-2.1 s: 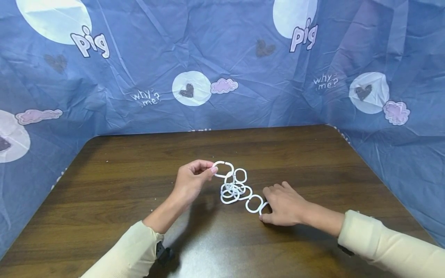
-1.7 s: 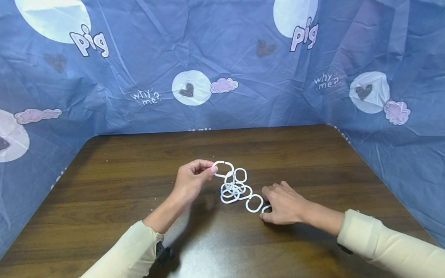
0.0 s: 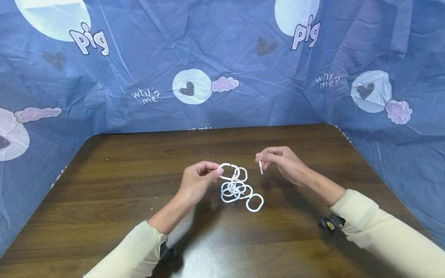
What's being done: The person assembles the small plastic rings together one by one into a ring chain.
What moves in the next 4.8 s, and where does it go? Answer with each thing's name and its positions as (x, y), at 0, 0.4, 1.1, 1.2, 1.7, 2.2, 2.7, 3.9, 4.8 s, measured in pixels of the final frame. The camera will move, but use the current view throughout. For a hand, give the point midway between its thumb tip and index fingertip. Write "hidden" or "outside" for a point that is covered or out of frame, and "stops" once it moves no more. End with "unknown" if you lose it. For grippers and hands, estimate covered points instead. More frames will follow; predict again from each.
white plastic ring: (261, 167) (254, 156) (235, 155) (233, 155) (230, 157) (230, 159) (229, 161) (223, 159) (217, 160)
left hand: (220, 169) (220, 169) (220, 167) (219, 167) (218, 165) (216, 165) (216, 167) (215, 164) (209, 161)
right hand: (253, 158) (248, 148) (230, 149) (229, 150) (225, 154) (225, 156) (226, 154) (224, 153) (239, 158)

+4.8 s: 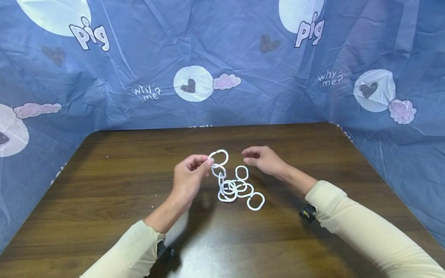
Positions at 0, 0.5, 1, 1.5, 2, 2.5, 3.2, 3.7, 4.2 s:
white plastic ring: (242, 173) (242, 173) (241, 173) (243, 175) (244, 175) (245, 170) (246, 159) (246, 154) (240, 156)
right hand: (240, 156) (238, 169) (235, 171) (235, 171) (238, 172) (238, 167) (238, 159) (237, 154) (231, 155)

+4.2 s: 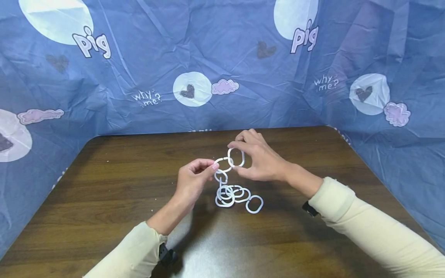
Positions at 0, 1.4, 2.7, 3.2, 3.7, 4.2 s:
white plastic ring: (223, 164) (222, 169) (227, 174) (226, 177) (220, 174) (219, 173)
white plastic ring: (236, 158) (232, 164) (232, 159) (226, 161) (220, 161) (219, 161)
right hand: (229, 157) (227, 164) (225, 159) (220, 162) (227, 162) (242, 190)

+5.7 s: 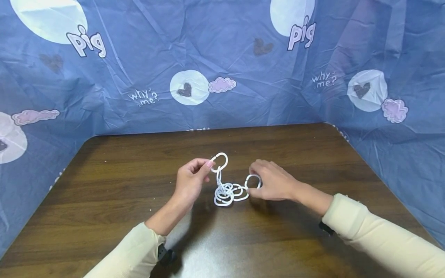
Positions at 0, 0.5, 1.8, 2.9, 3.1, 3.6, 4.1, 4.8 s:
white plastic ring chain: (225, 187) (226, 188) (228, 189) (227, 187) (226, 185) (223, 184) (216, 185) (221, 186)
white plastic ring: (219, 175) (221, 177) hidden hidden hidden (217, 172) (203, 175) (209, 169)
white plastic ring: (219, 162) (222, 165) (229, 172) (228, 174) (222, 171) (216, 163) (202, 159) (206, 157)
white plastic ring: (253, 183) (248, 160) (240, 166) (228, 159) (221, 155) (209, 156) (197, 146) (201, 149)
left hand: (212, 162) (214, 165) (221, 172) (221, 167) (215, 163) (208, 157) (200, 151) (203, 155)
right hand: (246, 182) (240, 161) (233, 166) (222, 161) (226, 157) (236, 176) (235, 191) (241, 183)

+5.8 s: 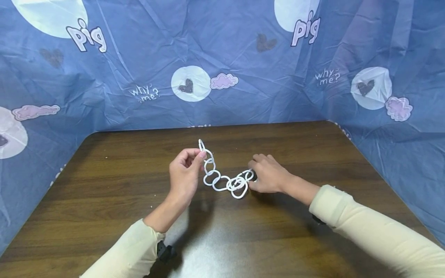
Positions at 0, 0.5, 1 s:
left hand: (203, 152) (204, 152) (193, 149)
right hand: (247, 175) (242, 166) (257, 173)

